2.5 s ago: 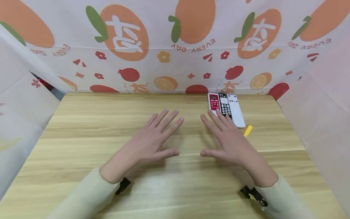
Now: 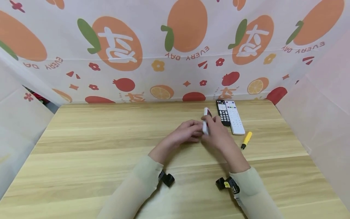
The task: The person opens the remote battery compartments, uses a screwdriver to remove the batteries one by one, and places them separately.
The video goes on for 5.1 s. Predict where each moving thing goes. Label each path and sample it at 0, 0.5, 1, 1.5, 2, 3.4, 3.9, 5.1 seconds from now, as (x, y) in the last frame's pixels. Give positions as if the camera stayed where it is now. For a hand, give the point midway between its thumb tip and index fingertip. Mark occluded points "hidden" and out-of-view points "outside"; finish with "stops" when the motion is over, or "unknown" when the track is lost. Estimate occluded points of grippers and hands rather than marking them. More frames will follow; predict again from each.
small white remote with red face: (207, 120) (203, 116) (198, 120) (191, 121) (192, 123) (186, 124) (185, 124) (178, 141)
white battery cover: hidden (214, 117) (210, 121) (202, 121) (203, 123) (217, 135) (214, 142) (210, 145)
black and gold battery: hidden hidden hidden hidden hidden (200, 127) (199, 127) (184, 143)
green battery: hidden hidden hidden hidden hidden (198, 124) (197, 124) (183, 140)
left hand: (194, 126) (188, 118) (194, 125) (190, 124) (191, 126) (187, 125) (187, 125) (172, 142)
right hand: (193, 127) (201, 116) (198, 116) (190, 116) (188, 122) (207, 140) (202, 149) (238, 132)

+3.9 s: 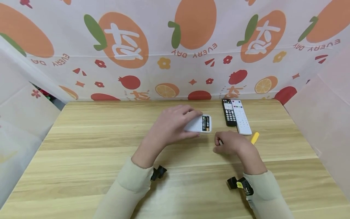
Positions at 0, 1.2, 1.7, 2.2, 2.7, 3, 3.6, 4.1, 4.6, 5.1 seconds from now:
small white remote with red face: (193, 124) (180, 139) (181, 141) (182, 142) (183, 143) (183, 144) (184, 145) (174, 153) (181, 148) (179, 150)
yellow-handled screwdriver: (254, 141) (252, 146) (255, 147) (217, 127) (198, 132) (198, 133) (198, 130) (184, 142) (194, 131) (193, 132)
black and gold battery: (206, 127) (190, 142) stops
green battery: (203, 123) (188, 140) (187, 141) (187, 141) (188, 140) (188, 141) (189, 143) stops
left hand: (193, 125) (177, 141) (174, 144) (174, 145) (177, 145) (177, 145) (178, 147) stops
right hand: (207, 149) (245, 132) (244, 133) (211, 114) (193, 123) (192, 125) (186, 130) (173, 143) (183, 129) (180, 133)

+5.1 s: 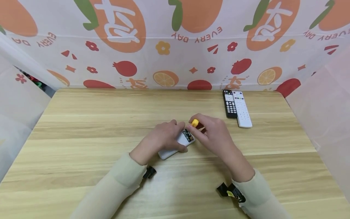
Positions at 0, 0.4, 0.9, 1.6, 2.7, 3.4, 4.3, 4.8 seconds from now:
yellow-handled screwdriver: (194, 125) (194, 124) (187, 138) (207, 117) (207, 116) (195, 124) (195, 125) (192, 126)
black and gold battery: (189, 135) (188, 134) (184, 128) hidden hidden hidden hidden hidden
right hand: (179, 125) (180, 125) (173, 140) (193, 115) (194, 114) (182, 122) (181, 124) (176, 128)

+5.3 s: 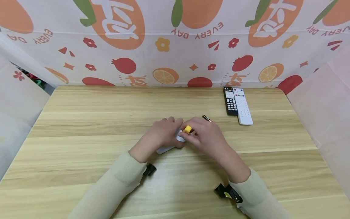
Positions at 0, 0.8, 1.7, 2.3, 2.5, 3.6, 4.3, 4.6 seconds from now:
small white remote with red face: (176, 139) (173, 144) (178, 138) (181, 136) (178, 134) (146, 108) (138, 104) (139, 103)
yellow-handled screwdriver: (188, 130) (182, 145) (190, 127) (241, 107) (237, 111) (243, 132) (249, 136) (254, 136)
left hand: (173, 138) (172, 136) (173, 137) (169, 134) (167, 132) (138, 111) (130, 110) (140, 107)
right hand: (172, 133) (170, 145) (177, 130) (217, 95) (217, 96) (224, 118) (230, 122) (235, 122)

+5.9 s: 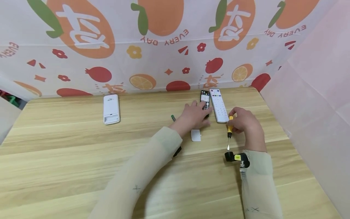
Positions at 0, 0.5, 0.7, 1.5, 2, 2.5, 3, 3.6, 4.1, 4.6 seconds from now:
black remote: (205, 104) (203, 104) (200, 103) (183, 101) (184, 104) (179, 115) (178, 128) (178, 126) (175, 123) (170, 128)
black battery cover: hidden hidden hidden (181, 114) (183, 117) (188, 122) (188, 131) (185, 125) (190, 120) (199, 120)
green and gold battery: hidden hidden hidden hidden hidden hidden hidden hidden (183, 121) (180, 128)
left hand: (203, 116) (196, 112) (194, 106) (169, 103) (174, 106) (169, 116) (174, 128) (171, 127) (168, 124) (164, 130)
right hand: (220, 121) (219, 118) (215, 111) (179, 102) (179, 103) (176, 114) (174, 124) (170, 124) (176, 120) (190, 122)

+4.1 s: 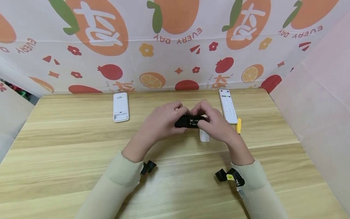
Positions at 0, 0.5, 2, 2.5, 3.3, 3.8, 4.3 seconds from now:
yellow-handled screwdriver: (239, 129) hidden (237, 133) (208, 109) (187, 120) (180, 130) (174, 139)
black remote: (187, 122) (181, 127) (178, 133) (178, 134) (178, 133) (176, 133) hidden
black battery cover: (203, 119) (210, 119) (216, 137) stops
green and gold battery: (194, 120) (190, 127) (187, 132) (187, 132) (187, 132) (188, 133) hidden
left hand: (178, 122) (174, 129) (169, 136) (169, 136) (169, 136) (169, 137) (168, 132)
right hand: (187, 119) (200, 122) (228, 124) (203, 100) (178, 115) (168, 132) (164, 141)

